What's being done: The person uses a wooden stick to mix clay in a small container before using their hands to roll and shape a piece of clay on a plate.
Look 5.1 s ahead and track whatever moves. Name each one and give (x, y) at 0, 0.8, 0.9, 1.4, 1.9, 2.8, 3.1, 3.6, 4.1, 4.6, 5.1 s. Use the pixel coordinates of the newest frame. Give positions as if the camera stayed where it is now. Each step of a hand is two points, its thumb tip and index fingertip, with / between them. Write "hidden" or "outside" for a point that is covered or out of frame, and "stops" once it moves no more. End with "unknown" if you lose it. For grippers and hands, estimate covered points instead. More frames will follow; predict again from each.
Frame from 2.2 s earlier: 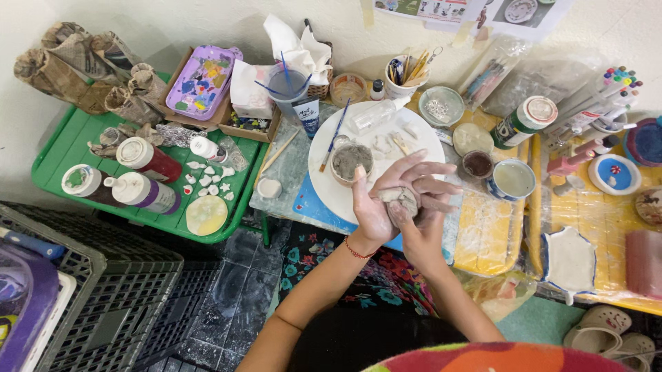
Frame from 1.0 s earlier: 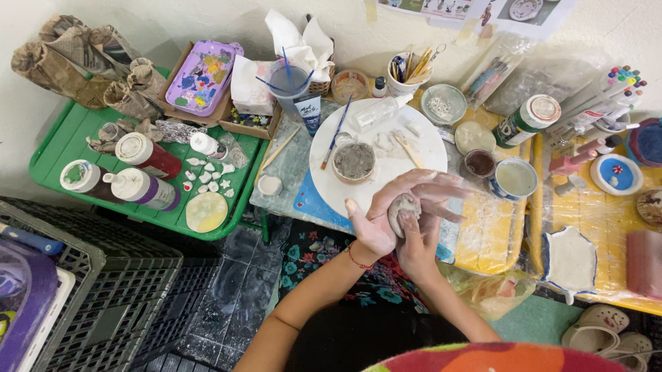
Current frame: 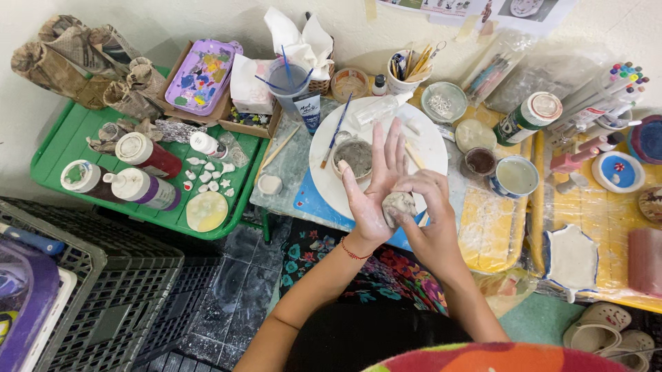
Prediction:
large gray clay lump: (398, 208) (402, 216) (407, 217) (411, 214) (408, 215) (406, 212) (409, 215) (409, 215) (407, 213) stops
left hand: (342, 163)/(383, 117) (345, 169)/(377, 124) (344, 164)/(379, 121) (352, 166)/(388, 126) (348, 167)/(382, 128) (352, 168)/(386, 138) (356, 169)/(393, 136) (358, 169)/(393, 138) (352, 169)/(390, 136) stops
right hand: (396, 212)/(402, 187) (402, 225)/(399, 198) (405, 222)/(401, 201) (410, 216)/(406, 198) (397, 216)/(400, 190) (396, 212)/(394, 197) (397, 209)/(396, 203) (396, 210)/(397, 205) (394, 207)/(396, 204) (396, 202)/(397, 197) (395, 208)/(396, 202)

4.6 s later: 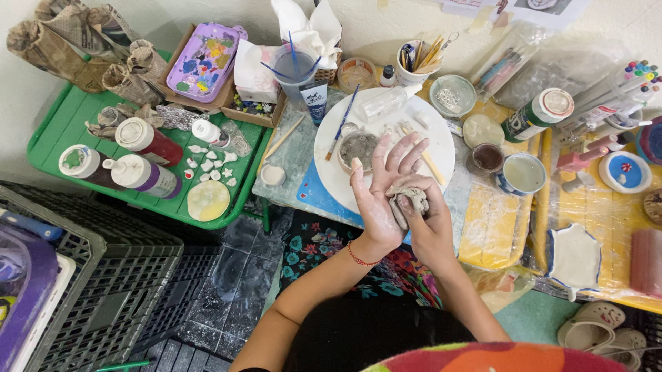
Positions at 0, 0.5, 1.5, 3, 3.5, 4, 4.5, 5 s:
large gray clay lump: (409, 204) (408, 206) (396, 204) (405, 210) (397, 223) (403, 212) (400, 205) (408, 206)
left hand: (354, 161)/(394, 131) (355, 162)/(393, 130) (361, 160)/(402, 144) (398, 168)/(440, 141) (390, 190)/(459, 165) (379, 163)/(439, 150) (404, 154)/(419, 126) (407, 162)/(433, 134)
right hand: (400, 197)/(401, 191) (398, 202)/(400, 196) (396, 208)/(429, 164) (411, 207)/(406, 191) (405, 211)/(395, 189) (403, 208)/(413, 181) (420, 215)/(403, 173) (407, 214)/(410, 184)

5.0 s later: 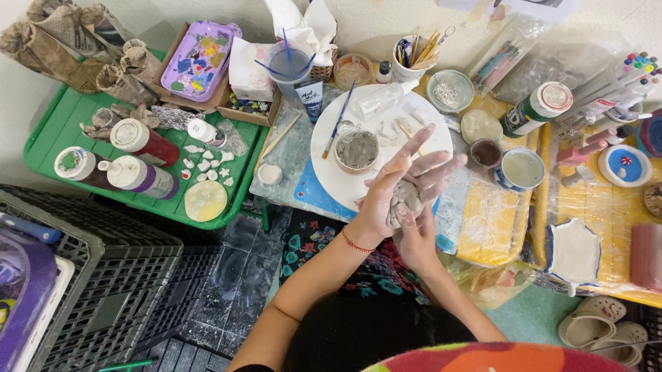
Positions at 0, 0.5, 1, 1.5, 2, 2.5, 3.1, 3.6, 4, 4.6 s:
large gray clay lump: (404, 203) (408, 198) (406, 197) (405, 193) (408, 202) (406, 205) (414, 212) (405, 209) (420, 209) (462, 199)
left hand: (403, 159)/(428, 130) (408, 147)/(427, 128) (390, 146)/(415, 141) (384, 142)/(415, 138) (391, 151)/(413, 153) (395, 166)/(426, 150) (363, 195)/(436, 131) (343, 211)/(376, 130) (372, 186)/(392, 121) (383, 159)/(418, 131)
right hand: (403, 210)/(407, 180) (399, 212)/(435, 168) (404, 199)/(442, 168) (398, 204)/(441, 160) (408, 205)/(441, 161) (407, 215)/(412, 177) (415, 216)/(411, 184) (406, 204)/(408, 173) (420, 192)/(439, 149) (503, 181)/(469, 205)

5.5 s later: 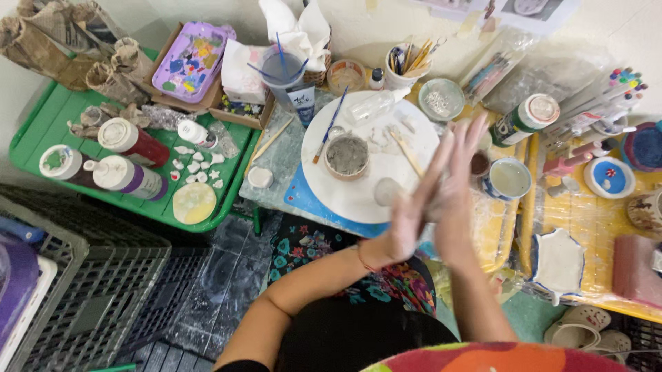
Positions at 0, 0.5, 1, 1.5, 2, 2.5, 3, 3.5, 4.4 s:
large gray clay lump: (412, 194) (391, 187) (393, 191) (397, 190) (399, 189) (417, 202) (428, 210) (416, 189) (392, 149)
left hand: (397, 195)/(444, 140) (356, 134)/(393, 80) (360, 144)/(392, 71) (378, 157)/(424, 121) (372, 160)/(423, 160) (392, 184)/(412, 149) (403, 171)/(438, 174) (428, 168)/(447, 132) (417, 187)/(432, 145)
right hand: (447, 180)/(464, 121) (387, 187)/(412, 132) (390, 204)/(437, 137) (419, 155)/(452, 84) (395, 180)/(392, 161) (415, 200)/(435, 190) (444, 197)/(442, 202) (480, 190)/(468, 192) (439, 167)/(451, 134)

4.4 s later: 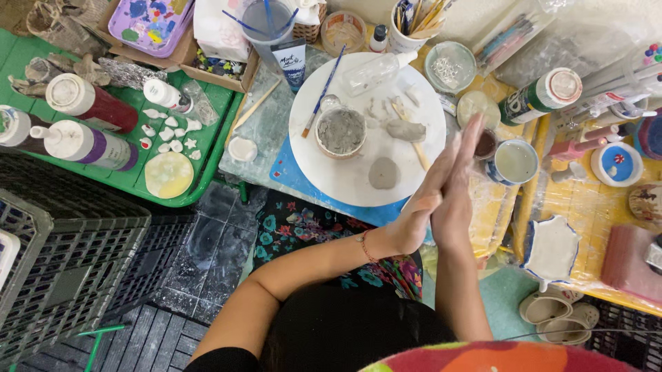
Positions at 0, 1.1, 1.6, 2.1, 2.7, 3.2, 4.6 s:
small gray clay piece: hidden hidden (429, 200) (432, 212) (417, 195) (434, 206) (410, 214)
left hand: (433, 190)/(455, 135) (376, 213)/(420, 134) (396, 142)/(472, 121) (405, 161)/(458, 153) (392, 140)/(444, 125) (399, 180)/(425, 167) (398, 201)/(399, 211)
right hand: (461, 165)/(478, 121) (464, 194)/(459, 116) (531, 167)/(488, 107) (478, 157)/(485, 94) (497, 146)/(497, 107) (443, 205)/(437, 200) (410, 210)/(407, 211)

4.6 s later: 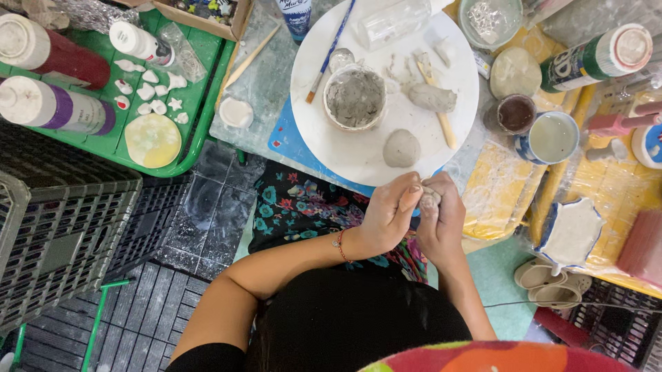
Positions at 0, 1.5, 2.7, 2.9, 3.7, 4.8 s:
small gray clay piece: (428, 198) (383, 183) (389, 183) (388, 180) (390, 170) (392, 166)
left hand: (417, 186)/(415, 194) (373, 167)/(386, 180) (380, 169)/(390, 188) (379, 168)/(390, 182) (379, 159)/(394, 171) (380, 158)/(401, 164)
right hand: (427, 193)/(423, 192) (414, 136)/(419, 124) (421, 156)/(414, 133) (426, 163)/(417, 136) (415, 161)/(410, 134) (403, 160)/(411, 127)

